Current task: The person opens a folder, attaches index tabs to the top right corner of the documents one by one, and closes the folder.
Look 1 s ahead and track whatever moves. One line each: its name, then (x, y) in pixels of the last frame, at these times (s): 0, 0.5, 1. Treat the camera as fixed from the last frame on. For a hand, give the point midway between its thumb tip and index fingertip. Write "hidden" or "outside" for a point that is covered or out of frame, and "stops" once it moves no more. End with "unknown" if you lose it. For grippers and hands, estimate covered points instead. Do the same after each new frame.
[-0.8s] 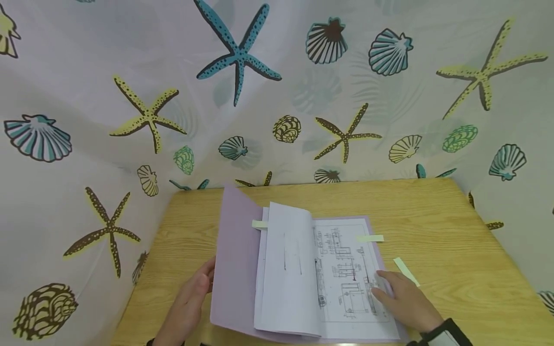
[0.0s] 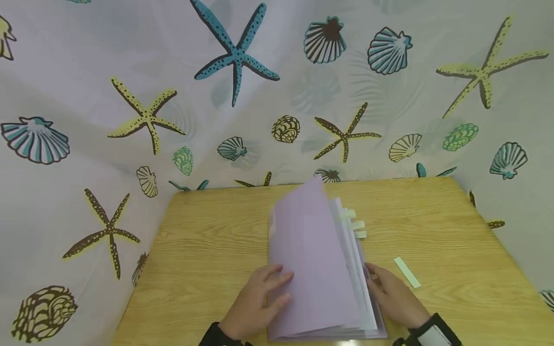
left hand: (292, 279) (305, 293) unknown

